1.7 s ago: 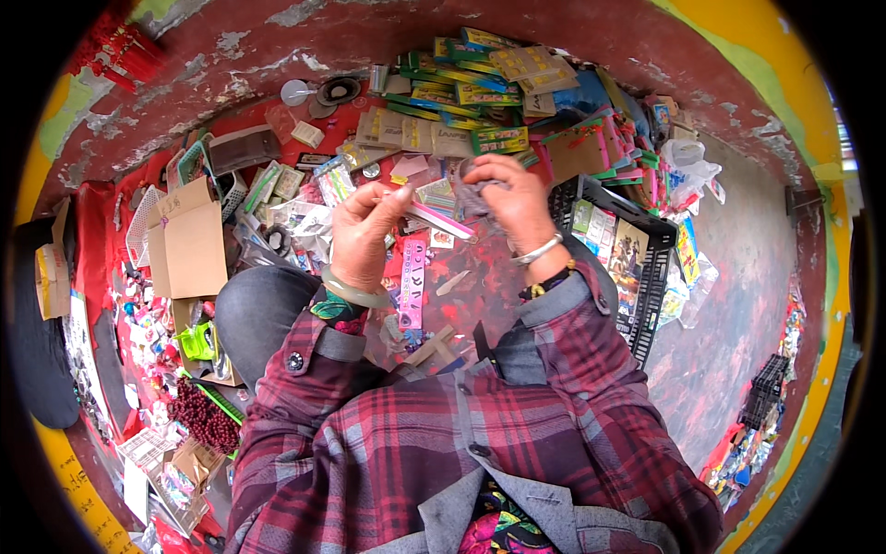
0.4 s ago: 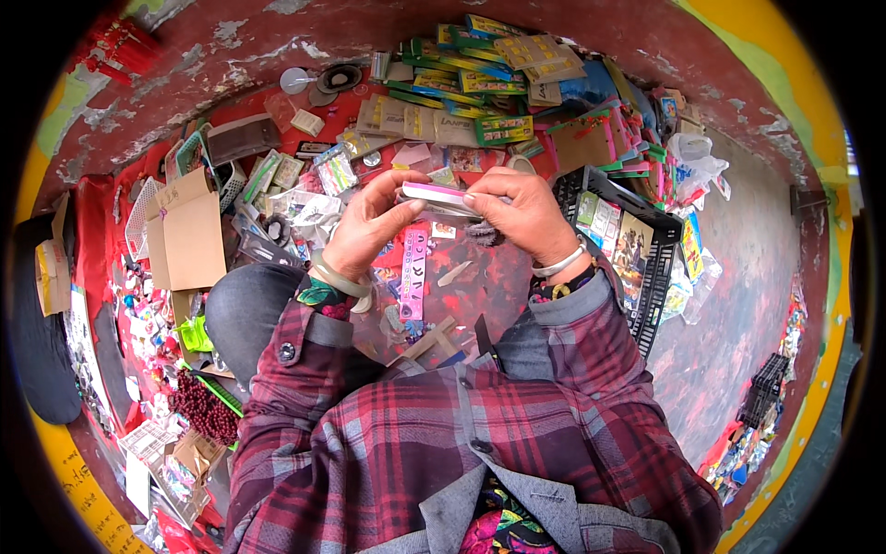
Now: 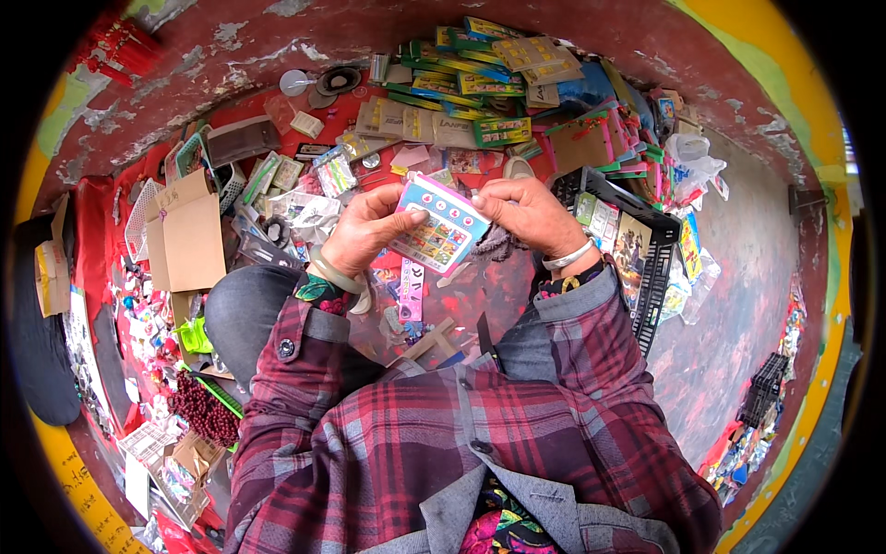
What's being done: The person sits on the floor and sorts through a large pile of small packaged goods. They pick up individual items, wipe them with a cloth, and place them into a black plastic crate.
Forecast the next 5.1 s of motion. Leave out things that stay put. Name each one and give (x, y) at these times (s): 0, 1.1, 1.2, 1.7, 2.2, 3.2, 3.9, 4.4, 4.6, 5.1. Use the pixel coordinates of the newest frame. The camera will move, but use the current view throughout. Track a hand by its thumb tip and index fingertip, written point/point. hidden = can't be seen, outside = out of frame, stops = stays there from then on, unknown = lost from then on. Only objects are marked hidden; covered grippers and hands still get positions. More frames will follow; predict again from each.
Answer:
pink and blue card box: (438, 226) (433, 252) (433, 248) (438, 233) (421, 211) (392, 217) (375, 166) (383, 157) (425, 165) (661, 251)
grey wiping cloth: (494, 242) (482, 252) (481, 253) (489, 245) (389, 250) (395, 211) (439, 211) (479, 232) (484, 243) (653, 311)
left hand: (420, 213)/(428, 198) (426, 228)/(430, 198) (424, 223)/(427, 194) (396, 187)/(451, 179) (368, 178)/(437, 171) (373, 178)/(407, 159) (361, 156)/(363, 132) (348, 150)/(361, 129) (395, 157)/(407, 137) (471, 207)/(486, 180)
right hand: (473, 205)/(475, 216) (462, 233)/(438, 210) (463, 226)/(448, 202) (463, 204)/(460, 198) (399, 255)/(387, 219) (406, 219)/(407, 188) (436, 164)/(414, 167) (475, 167)/(453, 186) (487, 190)/(469, 199) (677, 291)/(666, 282)

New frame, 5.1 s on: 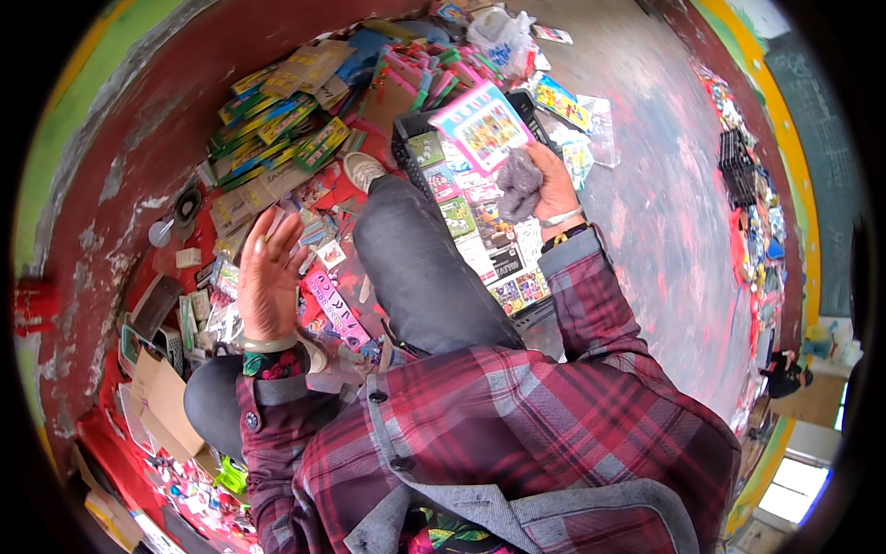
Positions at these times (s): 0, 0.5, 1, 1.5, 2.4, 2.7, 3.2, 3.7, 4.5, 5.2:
pink and blue card box: (485, 129) (476, 254) (473, 255) hidden hidden hidden hidden hidden hidden hidden
grey wiping cloth: (519, 184) (496, 284) (496, 288) (364, 143) (289, 225) (304, 198) (303, 232) (263, 230) (236, 180) (236, 199)
green card box with sheep picture: (274, 293) (274, 293) (274, 293) (274, 293) (269, 279) (229, 217) (162, 311) (185, 394) (156, 295) (169, 279)
left hand: (256, 245)/(272, 211) (273, 266)/(290, 257) (261, 268)/(273, 263) (275, 302)/(273, 304) (296, 269)/(280, 282) (260, 224)/(242, 211) (145, 318)/(166, 257) (158, 362)/(181, 298) (153, 270)/(185, 224) (159, 263)/(195, 224)
right hand: (526, 149)/(510, 150) (493, 262)/(488, 267) (488, 267)/(481, 269) (373, 85)/(353, 90) (279, 186)/(272, 202) (293, 168)/(278, 167) (285, 205)/(279, 211) (266, 171)/(240, 179) (226, 133)/(217, 145) (219, 152)/(215, 164)

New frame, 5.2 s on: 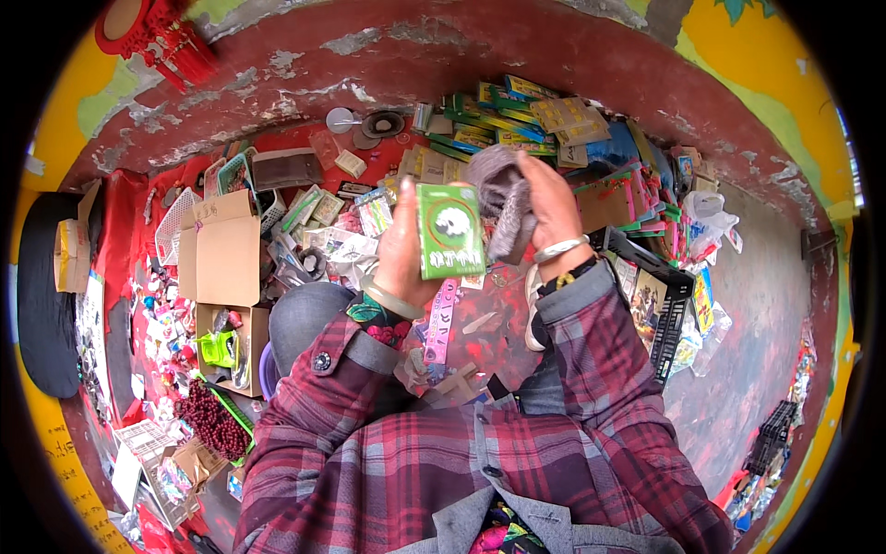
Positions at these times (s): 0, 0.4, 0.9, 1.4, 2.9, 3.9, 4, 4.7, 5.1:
grey wiping cloth: (501, 198) (487, 184) (492, 175) (423, 215) (517, 243) (532, 253) (533, 253) (535, 245) (543, 252)
green card box with sheep picture: (450, 230) (435, 197) (469, 222) hidden (464, 194) (481, 215) (481, 215) (485, 205) (494, 218)
left hand: (403, 180)/(466, 188) (381, 183)/(431, 179) (418, 184)/(477, 188) (412, 196)/(446, 179) (427, 202)/(423, 175) (434, 217)/(444, 193) (436, 219)/(445, 194) (439, 212)/(445, 187) (453, 224)/(461, 213)
right hand: (524, 151)/(506, 153) (514, 169)/(503, 138) (487, 164)/(489, 162) (426, 231)/(425, 191) (508, 201)/(498, 158) (513, 210)/(495, 194) (514, 211)/(496, 195) (522, 216)/(510, 196) (528, 220)/(513, 200)

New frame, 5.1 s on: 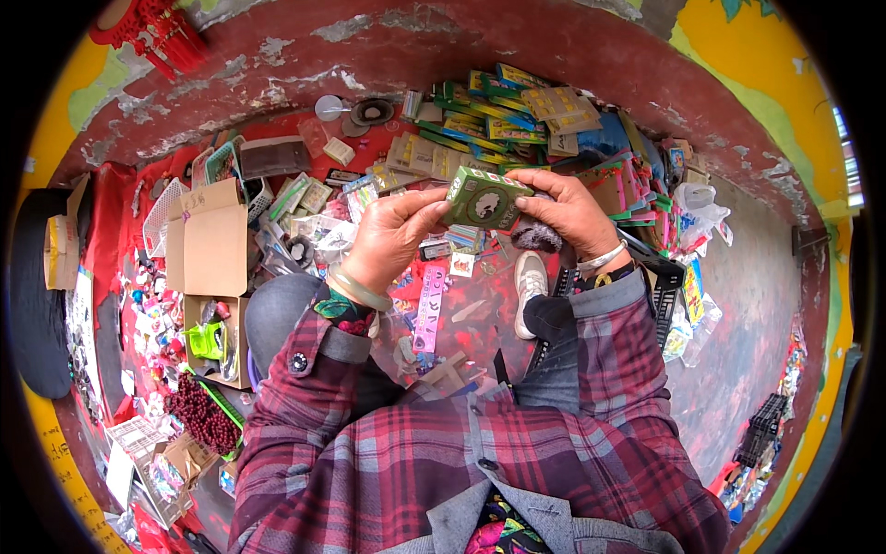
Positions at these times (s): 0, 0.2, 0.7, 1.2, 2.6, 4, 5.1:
grey wiping cloth: (536, 235) (539, 237) (543, 245) (545, 244) (545, 247) (531, 253) hidden
green card box with sheep picture: (486, 199) (489, 203) (488, 220) (489, 212) (490, 222) (489, 179) (469, 244)
left hand: (444, 205)/(453, 195) (443, 209)/(454, 202) (446, 223)/(451, 223) (445, 217)/(459, 206) (442, 219)/(451, 223) (418, 176)/(444, 170) (472, 247)/(474, 222)
right hand: (521, 202)/(506, 182) (523, 202)/(505, 185) (521, 212)/(502, 195) (521, 204)/(504, 192) (519, 214)/(507, 202) (518, 198)/(509, 187) (498, 229)/(506, 229)

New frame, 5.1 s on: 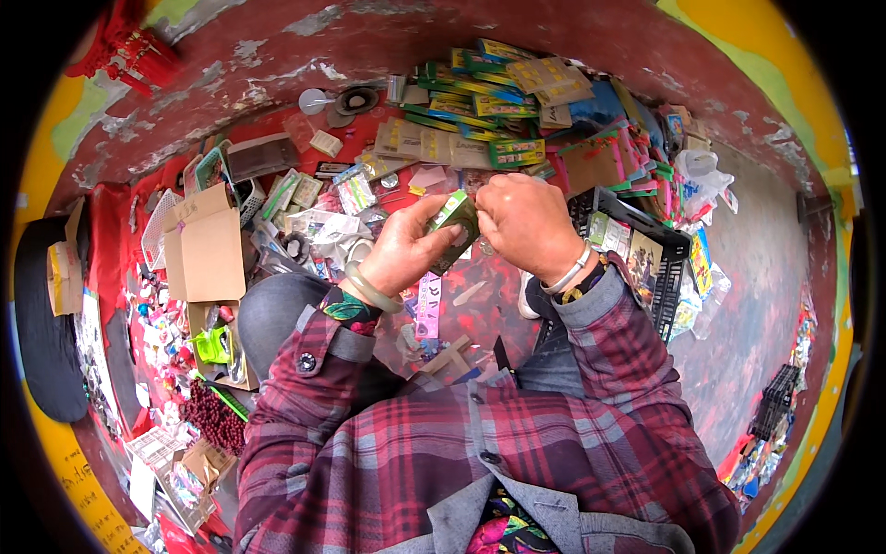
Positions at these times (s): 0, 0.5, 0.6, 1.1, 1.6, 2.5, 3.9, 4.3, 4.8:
grey wiping cloth: hidden hidden (498, 236) (513, 246) (514, 248) (456, 224) (499, 234) (503, 243) (464, 232)
green card box with sheep picture: (454, 229) (447, 222) (448, 228) (437, 218) (446, 238) (405, 194) (434, 199) (443, 193) (413, 182)
left hand: (457, 231)/(460, 205) (450, 225)/(454, 196) (448, 231)/(455, 202) (423, 197)/(444, 186) (411, 199)/(466, 198) (360, 164)/(397, 160) (399, 180)/(415, 173) (406, 184)/(421, 168) (399, 180)/(395, 152)
right hand: (484, 210)/(492, 210) (480, 197)/(487, 196) (481, 205)/(486, 203) (481, 201)/(462, 194) (485, 209)/(463, 197) (438, 233)/(434, 189) (473, 180)/(476, 191) (470, 198)/(465, 185) (450, 211)/(440, 177)

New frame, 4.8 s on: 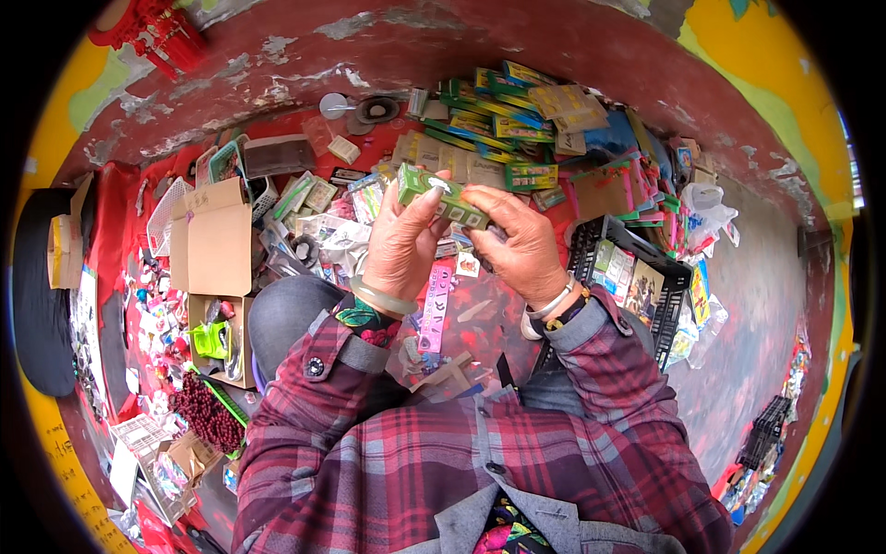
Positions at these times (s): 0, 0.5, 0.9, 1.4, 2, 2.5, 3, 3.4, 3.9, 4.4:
grey wiping cloth: (487, 251) (527, 262) (527, 274) (521, 269) hidden hidden (495, 298) (527, 296) (538, 296) (542, 296)
green card box with sheep picture: (443, 198) (451, 212) (477, 239) (471, 229) (456, 248) (463, 228) (464, 234) (468, 272) (488, 258) (495, 270)
left hand: (433, 194)/(427, 167) (480, 246)/(448, 178) (496, 281)/(483, 205) (480, 270)/(477, 200) (424, 203)/(480, 211) (466, 234)/(473, 197) (457, 224)/(484, 202) (463, 230)/(503, 259) (509, 262)/(510, 257) (509, 266)/(495, 265)
right hand: (475, 229)/(469, 196) (529, 232)/(505, 224) (498, 241)/(494, 235) (509, 237)/(500, 231) (487, 304)/(496, 299) (499, 292)/(494, 296) (517, 283)/(506, 286) (500, 272)/(482, 236) (520, 246)/(502, 243) (523, 258)/(531, 262)

